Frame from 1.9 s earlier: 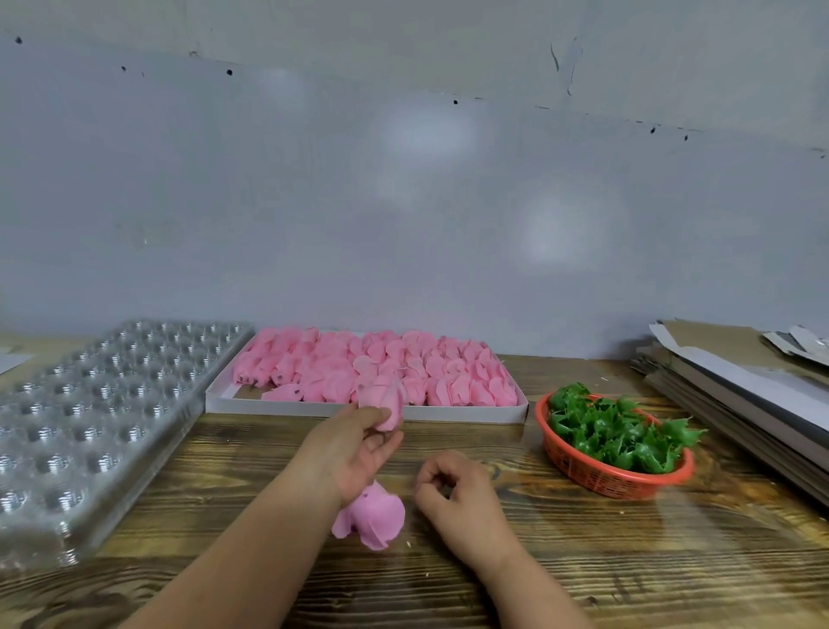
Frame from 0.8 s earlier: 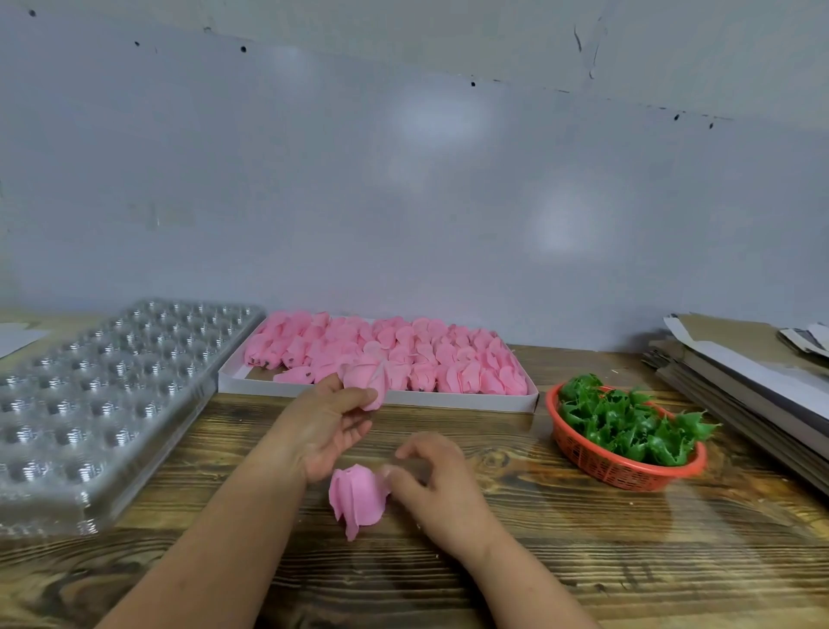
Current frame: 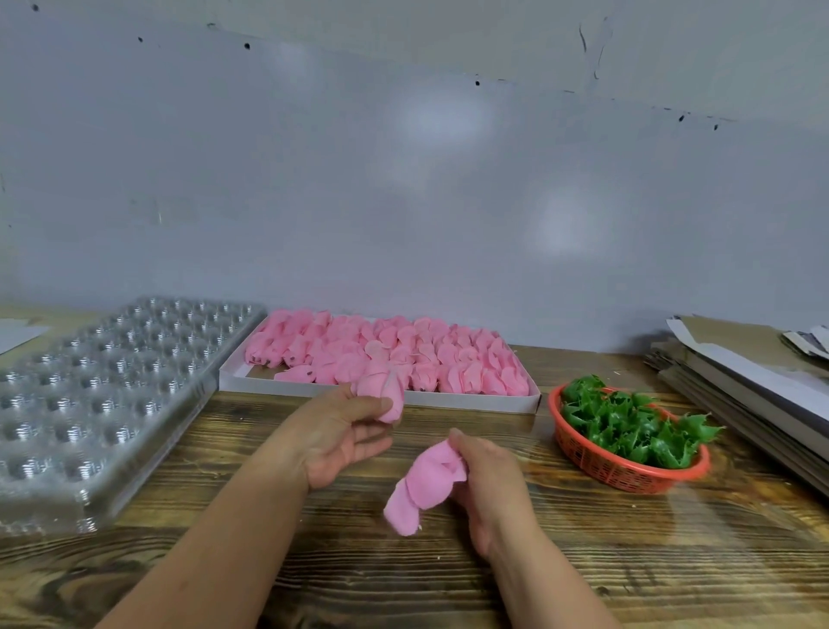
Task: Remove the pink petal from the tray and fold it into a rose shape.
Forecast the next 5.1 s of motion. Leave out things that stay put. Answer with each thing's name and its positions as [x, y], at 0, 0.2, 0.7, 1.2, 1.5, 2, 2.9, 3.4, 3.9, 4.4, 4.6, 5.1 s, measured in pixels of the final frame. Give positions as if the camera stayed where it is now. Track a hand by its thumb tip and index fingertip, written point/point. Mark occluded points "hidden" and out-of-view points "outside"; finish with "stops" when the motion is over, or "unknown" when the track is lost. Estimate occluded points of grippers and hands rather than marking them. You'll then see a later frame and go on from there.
pink rose bud: [380, 393] [403, 404] [417, 416] [408, 416] [409, 419] [425, 420] [441, 436] [492, 425] [492, 426] [470, 433] [482, 432] [489, 429]
pink lobed petal piece: [426, 482] [429, 493] [442, 485] [436, 473] [432, 488] [432, 488] [432, 488] [429, 475] [420, 467] [422, 481] [424, 476] [434, 472]
left hand: [395, 407]/[396, 392] [412, 422]/[421, 403] [423, 434]/[436, 417] [418, 423]/[428, 429] [414, 419]/[424, 432] [426, 415]/[432, 394] [447, 431]/[455, 423] [405, 440]/[405, 456] [402, 411]/[409, 429] [409, 413]/[414, 428] [410, 452]/[426, 430] [425, 462]/[435, 445]
right hand: [447, 432]/[442, 451] [457, 438]/[441, 464] [446, 464]/[457, 458] [455, 450]/[445, 455] [445, 456]/[438, 453] [423, 448]/[427, 428] [426, 451]/[426, 423] [473, 425]/[488, 413] [473, 425]/[483, 415] [455, 433]/[462, 434] [467, 430]/[472, 428] [472, 427]/[478, 424]

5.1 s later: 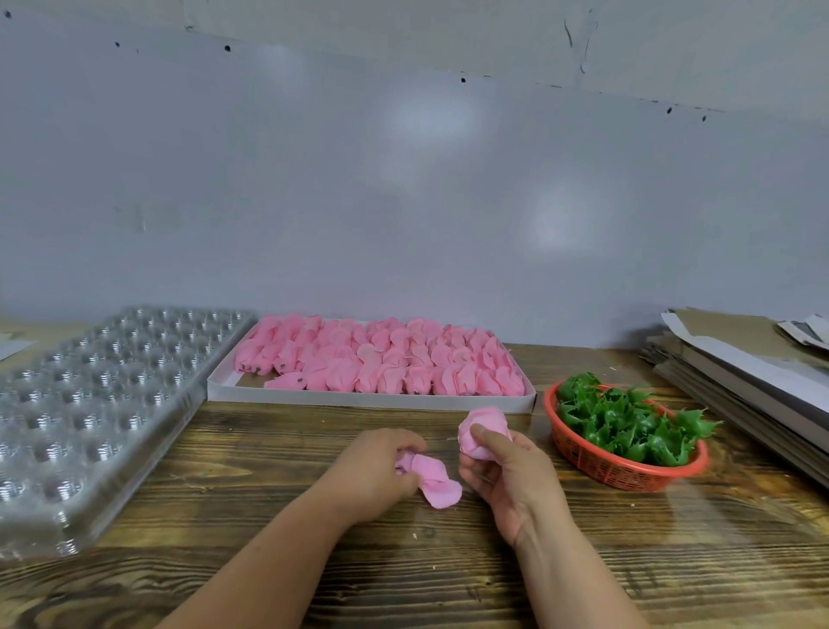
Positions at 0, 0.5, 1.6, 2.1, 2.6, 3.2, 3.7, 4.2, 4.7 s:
pink rose bud: [483, 432] [481, 432] [493, 419] [470, 421] [458, 427] [454, 430] [449, 432] [482, 428] [496, 422]
pink lobed petal piece: [429, 477] [436, 478] [405, 451] [416, 459] [415, 467] [419, 463] [411, 464] [430, 475] [434, 483]
left hand: [420, 467]/[429, 449] [422, 464]/[437, 466] [388, 407]/[390, 436] [399, 412]/[398, 439] [405, 414]/[414, 441] [403, 440]/[419, 446] [415, 419]/[416, 430] [420, 445]/[435, 441] [415, 457]/[422, 448]
right hand: [466, 430]/[472, 427] [465, 431]/[472, 428] [475, 417]/[481, 404] [452, 428]/[462, 405] [436, 441]/[447, 413] [433, 443]/[443, 420] [437, 447]/[436, 423] [475, 432]/[459, 423] [483, 423]/[474, 421]

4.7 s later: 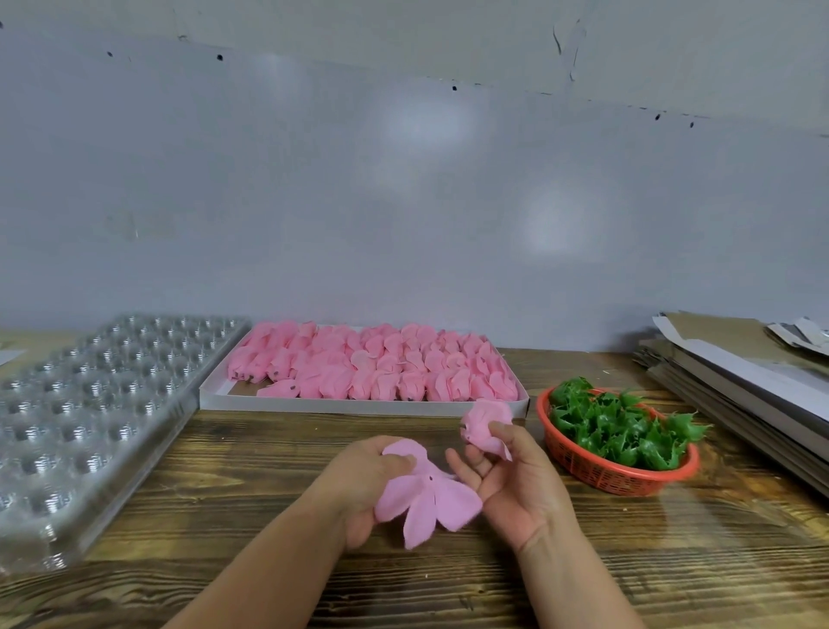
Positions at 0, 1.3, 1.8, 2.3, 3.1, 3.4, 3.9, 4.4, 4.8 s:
pink rose bud: [487, 428] [455, 428] [412, 399] [444, 383] [472, 403] [458, 413] [458, 428] [444, 440] [442, 443]
pink lobed petal piece: [426, 490] [426, 489] [430, 502] [439, 481] [436, 467] [429, 465] [422, 472] stops
left hand: [408, 464]/[415, 455] [403, 414]/[445, 448] [380, 417]/[459, 457] [461, 482]/[476, 480] [417, 452]/[445, 449] [410, 448]/[442, 443] [424, 453]/[465, 442] stops
right hand: [474, 430]/[466, 428] [444, 439]/[441, 417] [406, 412]/[415, 411] [434, 384]/[448, 377] [463, 413]/[468, 411] [447, 425]/[447, 422] [447, 443]/[449, 426] [435, 451]/[437, 435] [430, 454]/[436, 441]

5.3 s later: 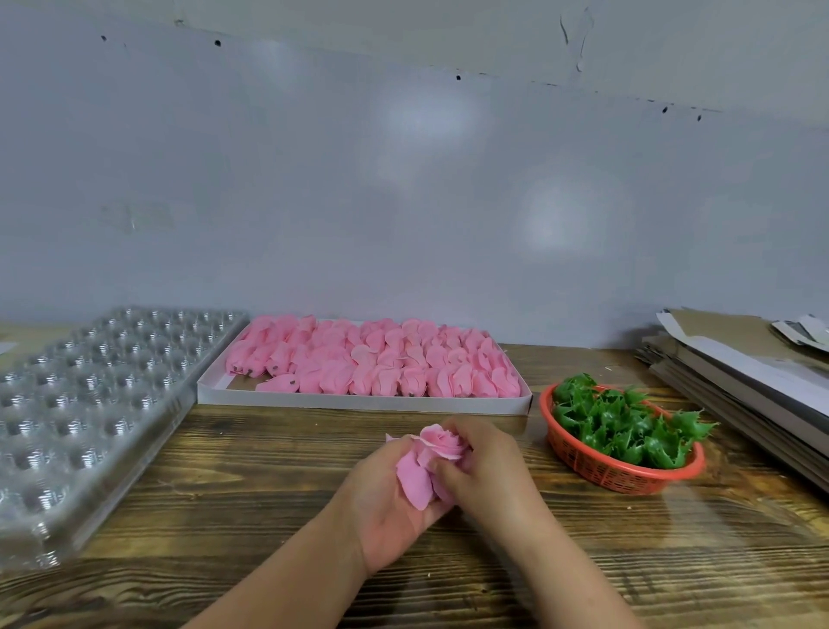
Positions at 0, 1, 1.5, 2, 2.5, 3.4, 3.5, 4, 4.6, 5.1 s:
pink rose bud: [442, 446] [433, 439] [443, 438] [422, 457] [419, 441] [412, 458] [412, 460] [423, 489] [424, 465] [423, 470]
pink lobed petal piece: [420, 472] [409, 443] [432, 429] [419, 459] [419, 439] [412, 458] [412, 460] [423, 489] [424, 465] [423, 470]
left hand: [424, 436]/[464, 440] [363, 385]/[432, 408] [402, 388]/[392, 354] [437, 429]/[429, 396] [446, 441]/[431, 413] [440, 476]/[421, 454] [440, 477]/[427, 449] [450, 501]/[440, 373] [441, 514]/[446, 487] [453, 507]/[450, 492]
right hand: [432, 455]/[432, 457] [435, 459]/[424, 433] [413, 458]/[417, 424] [392, 483]/[382, 439] [396, 476]/[391, 434] [416, 459]/[413, 447] [415, 453]/[409, 447] [423, 467]/[415, 476] [441, 445]/[443, 457] [437, 453]/[428, 453]

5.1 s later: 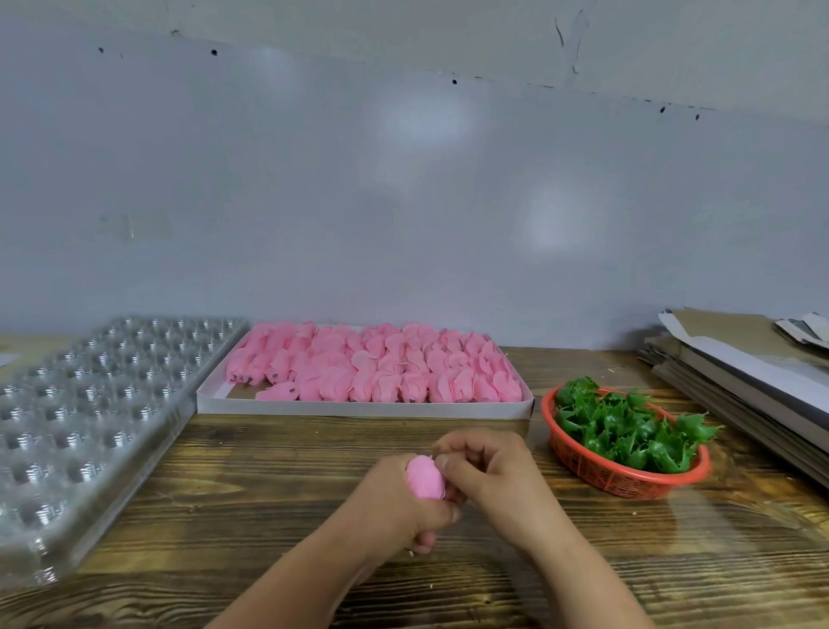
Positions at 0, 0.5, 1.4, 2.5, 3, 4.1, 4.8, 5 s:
pink rose bud: [424, 479] [426, 487] [397, 434] [398, 437] [403, 438] [398, 434] [392, 434] [386, 429]
pink lobed petal piece: [424, 479] [426, 487] [397, 437] [403, 442] [409, 445] [405, 439] [401, 444] [394, 434]
left hand: [455, 516]/[452, 500] [441, 536]/[451, 482] [447, 443]/[456, 442] [429, 426]/[448, 435] [447, 428]/[454, 425] [405, 408]/[442, 405] [413, 411]/[439, 409] [392, 397]/[427, 400]
right hand: [437, 461]/[428, 461] [419, 499]/[404, 474] [424, 433]/[402, 444] [395, 455]/[389, 468] [424, 432]/[409, 450] [439, 441]/[432, 428] [412, 466]/[393, 416] [393, 470]/[403, 436]

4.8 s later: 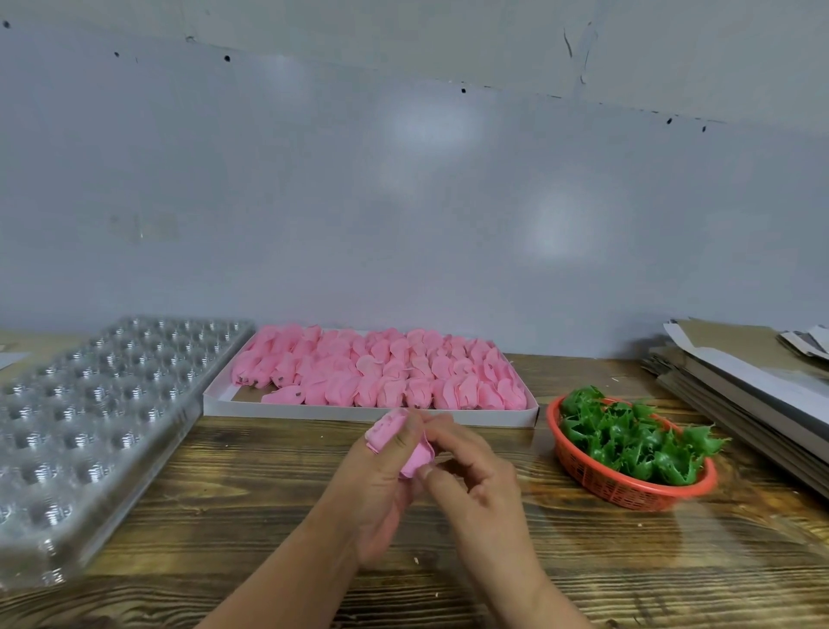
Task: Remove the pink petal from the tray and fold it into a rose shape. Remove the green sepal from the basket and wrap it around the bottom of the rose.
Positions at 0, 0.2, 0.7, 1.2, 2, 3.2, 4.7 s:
pink rose bud: [400, 441] [394, 436] [411, 432] [406, 446] [406, 440] [410, 457] [409, 469]
pink lobed petal piece: [409, 451] [401, 441] [420, 436] [408, 449] [406, 444] [414, 468] [413, 476]
left hand: [422, 418]/[447, 417] [401, 404]/[434, 407] [443, 416]/[459, 415] [457, 449]/[469, 436] [447, 439]/[469, 442] [458, 439]/[472, 452] [433, 435]/[439, 465]
right hand: [420, 473]/[402, 423] [400, 477]/[411, 443] [403, 465]/[404, 427] [413, 459]/[402, 460] [408, 471]/[407, 490] [409, 488]/[403, 493] [597, 442]/[568, 430]

